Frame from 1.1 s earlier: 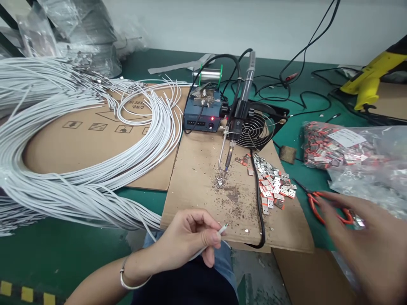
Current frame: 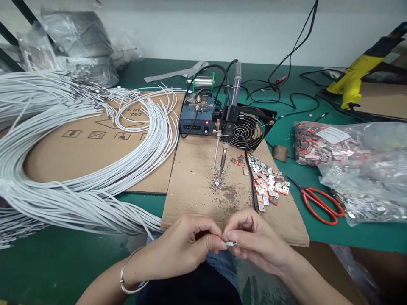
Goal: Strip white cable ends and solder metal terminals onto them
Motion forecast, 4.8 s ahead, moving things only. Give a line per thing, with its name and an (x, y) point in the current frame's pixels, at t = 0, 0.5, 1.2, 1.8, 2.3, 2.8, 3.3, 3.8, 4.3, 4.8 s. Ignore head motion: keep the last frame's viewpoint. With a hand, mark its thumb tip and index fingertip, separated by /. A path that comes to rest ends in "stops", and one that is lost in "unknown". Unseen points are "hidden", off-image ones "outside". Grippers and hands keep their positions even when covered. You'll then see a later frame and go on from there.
white cable: (226, 244) (228, 241) (230, 241) (228, 234) (227, 231) (222, 224) (226, 234) (223, 225) (189, 219) (183, 219)
left hand: (224, 241)/(221, 260) (230, 239)/(224, 254) (227, 238)/(224, 260) (221, 235)/(225, 250) (227, 236)/(228, 243) (228, 228)/(220, 234) (227, 241)/(224, 249) (229, 230)/(215, 237) (205, 192)/(195, 198) (207, 189)/(204, 190)
right hand: (225, 238)/(220, 248) (232, 242)/(224, 246) (234, 245)/(222, 246) (231, 240)/(223, 238) (229, 232)/(233, 241) (248, 216)/(250, 224) (226, 238)/(229, 246) (233, 219)/(240, 236) (267, 166)/(268, 168) (262, 167)/(262, 171)

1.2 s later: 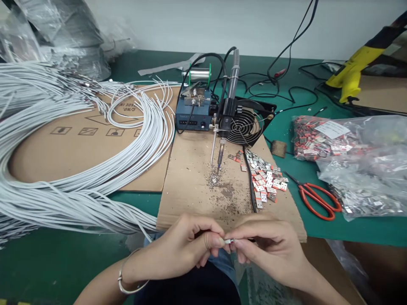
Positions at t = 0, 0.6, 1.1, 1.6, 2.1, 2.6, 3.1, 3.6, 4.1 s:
white cable: (226, 241) (225, 234) (224, 230) (218, 224) (223, 234) (220, 225) (183, 220) (178, 219) (176, 215)
left hand: (224, 238)/(220, 261) (217, 235)/(222, 250) (224, 236)/(225, 243) (225, 228)/(217, 234) (224, 241)/(221, 249) (226, 230)/(212, 237) (201, 191)/(191, 197) (203, 187)/(200, 189) (210, 178)/(210, 184)
right hand: (231, 245)/(218, 247) (228, 240)/(219, 238) (226, 232)/(230, 241) (246, 215)/(247, 223) (223, 237)/(226, 246) (230, 219)/(238, 235) (265, 162)/(266, 164) (259, 163)/(260, 167) (238, 177)/(240, 181)

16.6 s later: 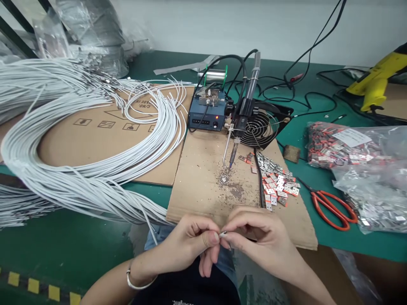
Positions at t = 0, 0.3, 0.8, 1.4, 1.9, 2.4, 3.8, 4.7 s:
white cable: (221, 235) (223, 242) (221, 228) (224, 225) (229, 223) (233, 222) (188, 209) (191, 204)
small metal terminal: hidden hidden hidden hidden hidden hidden (239, 176) (230, 170)
left hand: (226, 234)/(221, 254) (229, 239)/(221, 259) (228, 233)/(225, 241) (240, 233)/(225, 240) (236, 227)/(229, 238) (243, 224)/(231, 239) (221, 178)/(223, 181) (223, 176)/(227, 179)
right hand: (222, 235)/(222, 240) (224, 246)/(230, 259) (233, 223)/(234, 220) (233, 219)/(237, 235) (232, 227)/(233, 226) (233, 220)/(240, 234) (239, 178)/(238, 182) (230, 169)/(229, 171)

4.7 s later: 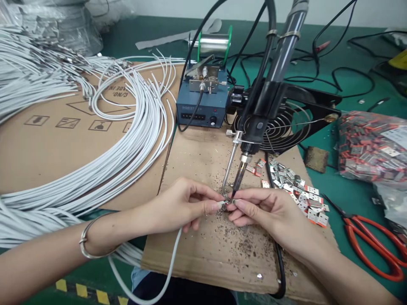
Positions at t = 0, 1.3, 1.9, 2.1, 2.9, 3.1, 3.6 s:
left hand: (222, 208)/(227, 207) (225, 208)/(225, 213) (227, 207)/(225, 211) (227, 207)/(225, 211) (227, 207)/(226, 210) (227, 208)/(226, 213) (228, 206)/(218, 211)

